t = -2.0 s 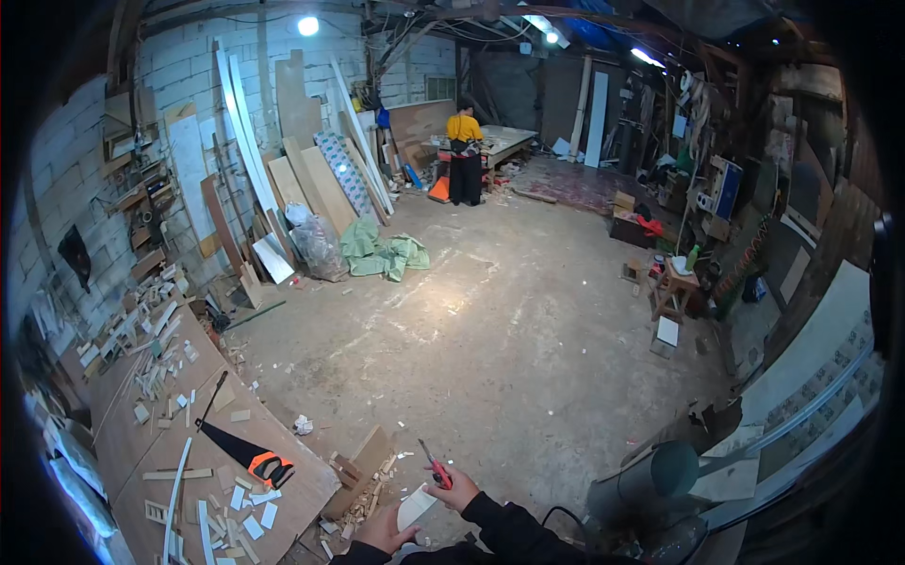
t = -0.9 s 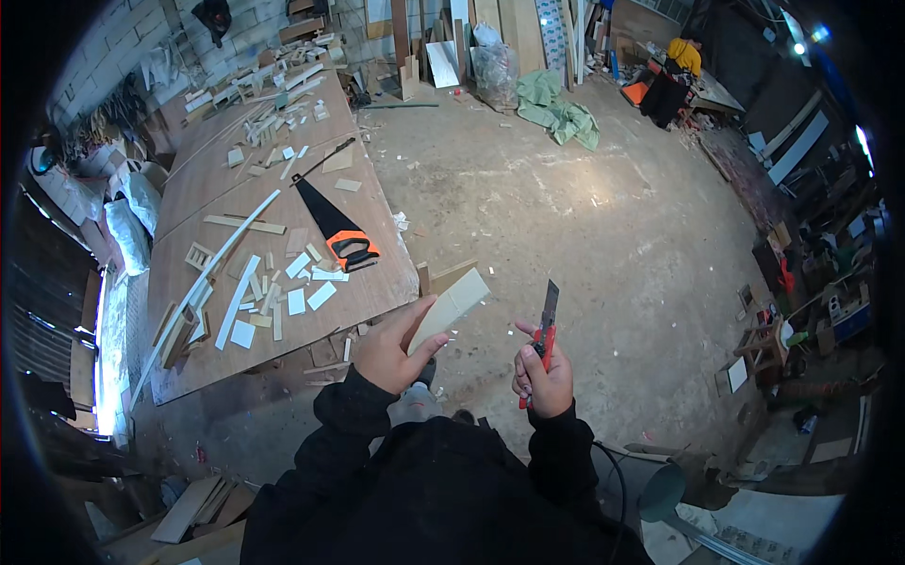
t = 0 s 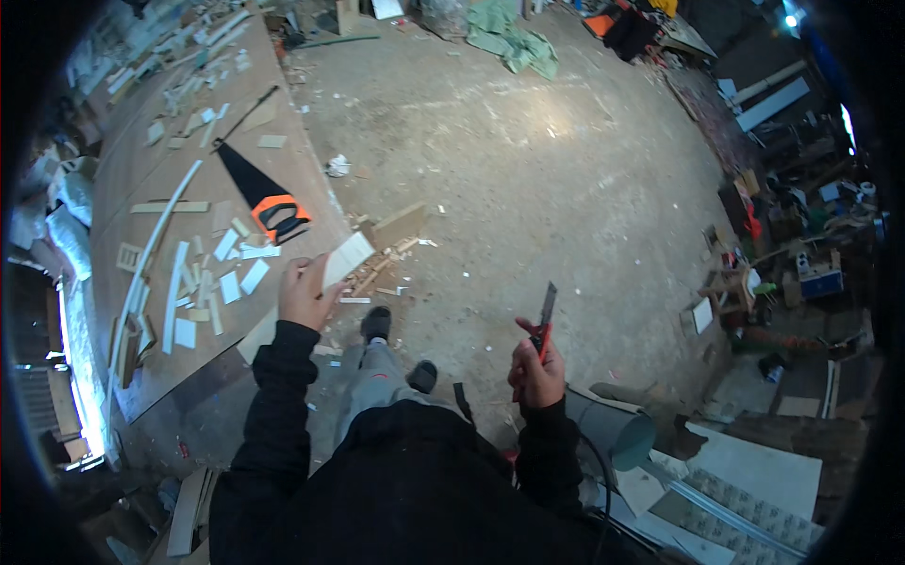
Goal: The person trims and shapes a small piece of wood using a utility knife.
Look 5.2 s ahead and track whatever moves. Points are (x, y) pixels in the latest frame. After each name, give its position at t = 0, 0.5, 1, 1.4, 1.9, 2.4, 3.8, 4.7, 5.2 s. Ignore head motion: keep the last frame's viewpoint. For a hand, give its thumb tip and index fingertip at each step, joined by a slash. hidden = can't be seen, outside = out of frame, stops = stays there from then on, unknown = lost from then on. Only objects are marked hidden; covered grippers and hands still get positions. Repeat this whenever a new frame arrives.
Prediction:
red utility knife: (542, 336) (470, 283) (379, 241) (377, 238) (376, 241) (378, 242) hidden (371, 230) (364, 225)
pale flat wood strip: (308, 294) (325, 258) stops
left hand: (343, 288)/(328, 256) (355, 253)/(352, 232) (360, 244)/(355, 224) stops
right hand: (524, 341)/(520, 321) (459, 299)/(468, 278) (378, 257)/(383, 235) (380, 255)/(376, 228) (380, 257)/(376, 231) (385, 256)/(380, 234) (396, 273)/(398, 260) (376, 243)/(376, 229) (363, 237)/(372, 229)

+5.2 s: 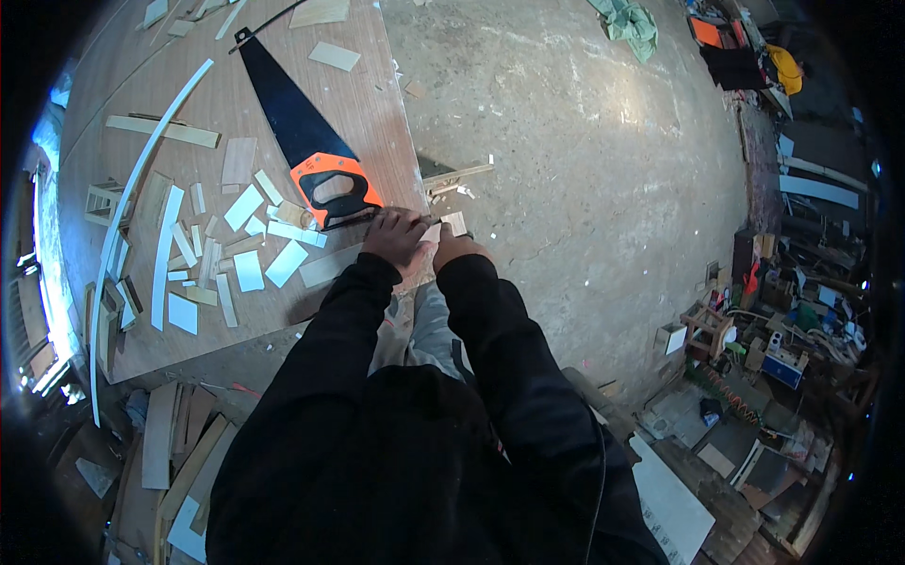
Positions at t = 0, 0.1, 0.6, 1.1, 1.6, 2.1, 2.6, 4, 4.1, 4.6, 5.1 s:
red utility knife: (440, 222) (437, 223) (447, 247) (501, 304) (491, 308) (526, 348) (544, 311) (694, 400) (694, 401) (694, 405) (687, 411)
pale flat wood strip: (383, 249) (381, 250) (383, 251) (380, 247) (380, 247) (461, 227) (579, 322) (707, 415) (704, 414) (704, 423) (691, 429)
left hand: (428, 247)/(427, 224) (426, 246)/(427, 223) (429, 250)/(428, 227) (424, 245)/(421, 220) (423, 243)/(416, 221) (486, 228)/(472, 210) (610, 307)/(630, 276) (723, 414)/(710, 395) (720, 415)/(706, 394) (719, 424)/(704, 406) (705, 432)/(690, 414)
right hand: (438, 243)/(447, 226) (440, 247)/(447, 229) (450, 270)/(452, 245) (500, 319)/(506, 299) (488, 317)/(496, 300) (521, 350)/(530, 341) (541, 317)/(547, 307) (679, 413)/(710, 386) (679, 414)/(710, 388) (678, 418)/(711, 392) (672, 426)/(703, 398)

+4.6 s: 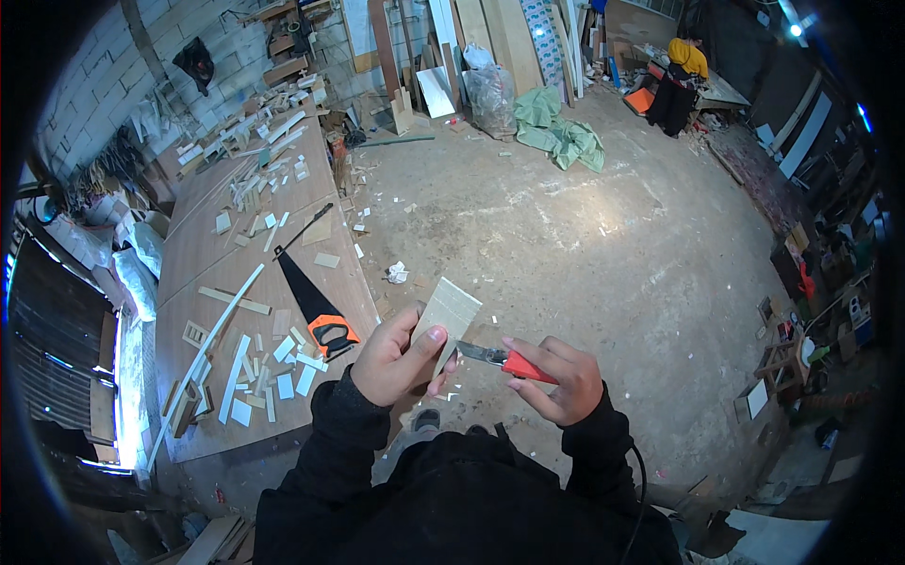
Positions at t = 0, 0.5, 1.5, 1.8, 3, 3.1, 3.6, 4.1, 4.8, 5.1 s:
red utility knife: (509, 362) (497, 367) (478, 372) (474, 374) (419, 365) (419, 367) (418, 364) stops
pale flat wood strip: (437, 338) (427, 346) (422, 350) (423, 351) (373, 377) stops
left hand: (441, 329)/(451, 333) (430, 339)/(439, 343) (439, 364)/(410, 332) (434, 367)/(409, 331) (406, 371)/(401, 354) stops
right hand: (511, 385)/(511, 340) (503, 392)/(500, 346) (489, 395)/(482, 358) (484, 396)/(479, 360) (429, 381)/(426, 359) (428, 382)/(424, 360) (428, 380)/(423, 362) (430, 379)/(424, 358) (413, 378)/(417, 356) (418, 381)/(420, 362)

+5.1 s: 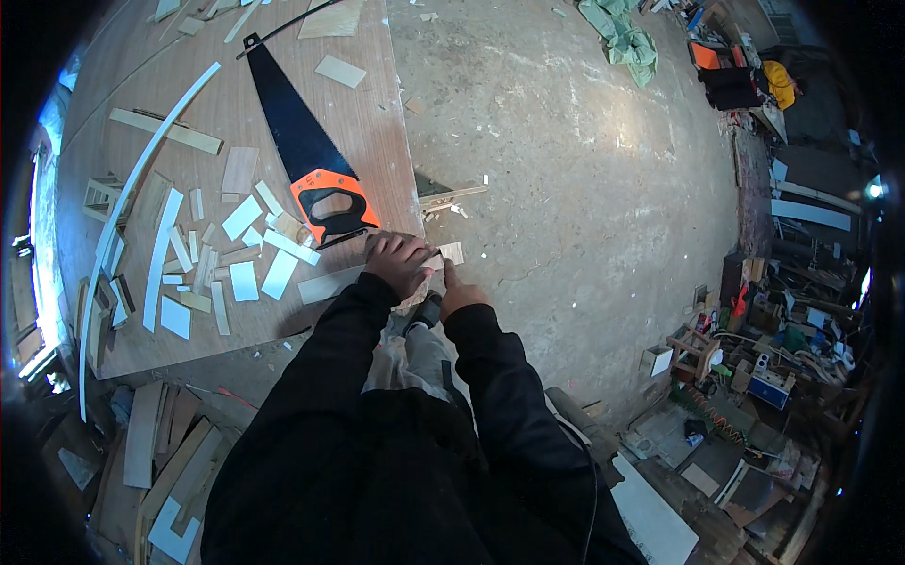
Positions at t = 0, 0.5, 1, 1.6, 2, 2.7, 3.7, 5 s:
red utility knife: (441, 257) (452, 265) (464, 274) (445, 269) (442, 267) (438, 267) (438, 277) (568, 318)
pale flat wood strip: (382, 273) (387, 266) (379, 273) (377, 274) (377, 273) (378, 275) (381, 273) (447, 290)
left hand: (429, 274)/(430, 251) (433, 270)/(434, 248) (426, 274)/(425, 249) (426, 273)/(424, 249) (425, 273)/(423, 250) (428, 274)/(424, 254) (425, 275)/(426, 253) (475, 271)/(469, 275)
right hand: (446, 292)/(447, 260) (453, 331)/(450, 304) (468, 299)/(474, 263) (450, 298)/(451, 260) (448, 302)/(449, 262) (439, 303)/(441, 267) (441, 317)/(441, 278) (546, 337)/(574, 313)

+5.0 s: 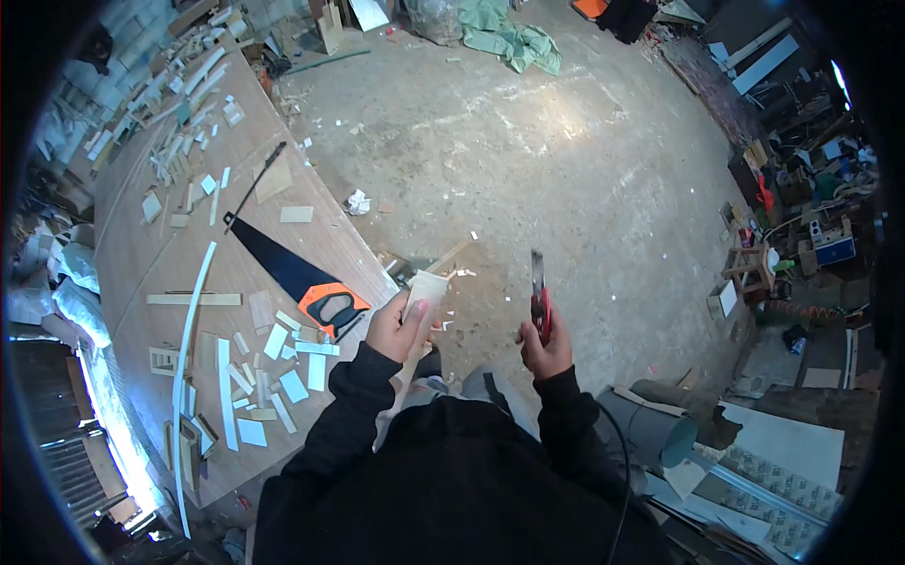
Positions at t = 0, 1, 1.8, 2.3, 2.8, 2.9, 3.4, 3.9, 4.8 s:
red utility knife: (539, 302) (677, 291) (699, 289) (719, 300) (712, 305) (714, 312) (702, 330) (694, 265) (617, 396)
pale flat wood strip: (413, 325) (631, 354) (638, 369) (650, 380) (634, 388) (633, 390) (546, 358) (516, 407) (546, 387)
small square wood offcut: hidden hidden hidden hidden hidden hidden (653, 338) (653, 270) hidden
left hand: (423, 301)/(428, 308) (642, 377)/(625, 332) (644, 385)/(630, 350) (649, 397)/(643, 357) (632, 405)/(628, 372) (635, 406)/(627, 378) (571, 370)/(532, 370) (554, 403)/(520, 390) (571, 360)/(559, 357)
right hand: (527, 327)/(542, 296) (662, 339)/(652, 283) (665, 353)/(678, 276) (690, 363)/(691, 288) (676, 372)/(674, 299) (668, 376)/(680, 308) (652, 350)/(683, 329) (660, 276)/(669, 261) (631, 413)/(632, 365)

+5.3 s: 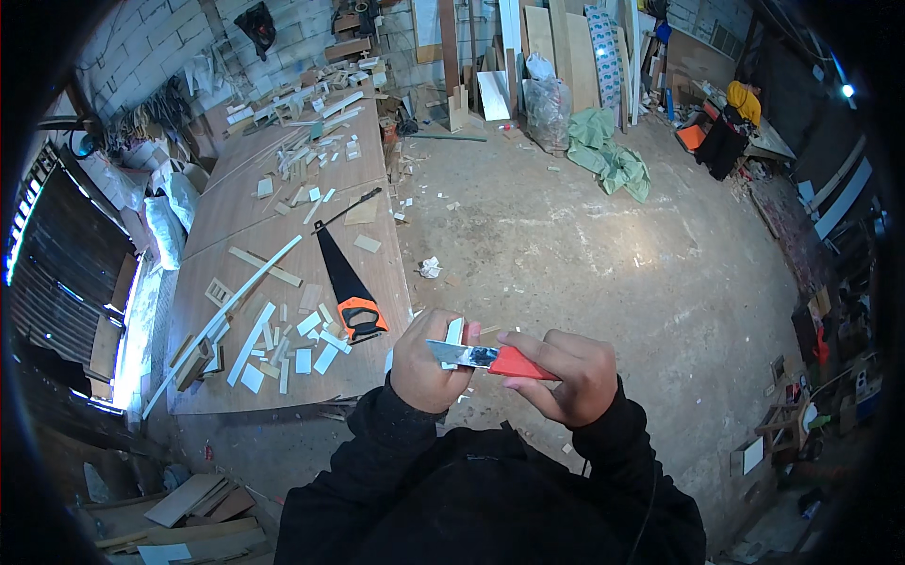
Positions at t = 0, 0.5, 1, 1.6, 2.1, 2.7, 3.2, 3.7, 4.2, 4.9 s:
red utility knife: (495, 360) (501, 334) (495, 319) (690, 278) (620, 318) (577, 340) (515, 338) (362, 321) (387, 299) (520, 354)
pale flat wood strip: (452, 343) (461, 334) (449, 319) (377, 359) (418, 375) (453, 407) (432, 355) (328, 313) (353, 287) (369, 291)
left hand: (476, 329)/(462, 330) (484, 327)/(470, 322) (467, 319)/(460, 307) (389, 323)/(400, 343) (428, 337)/(424, 327) (467, 355)/(477, 355) (454, 353)/(449, 335) (355, 305)/(340, 300) (379, 285)/(365, 279) (401, 279)/(407, 305)
right hand: (511, 384)/(510, 339) (515, 362)/(524, 322) (503, 345)/(517, 307) (680, 289)/(684, 269) (614, 333)/(609, 313) (525, 383)/(534, 340) (470, 354)/(475, 326) (363, 343)/(381, 312) (377, 317)/(407, 303) (503, 358)/(522, 342)

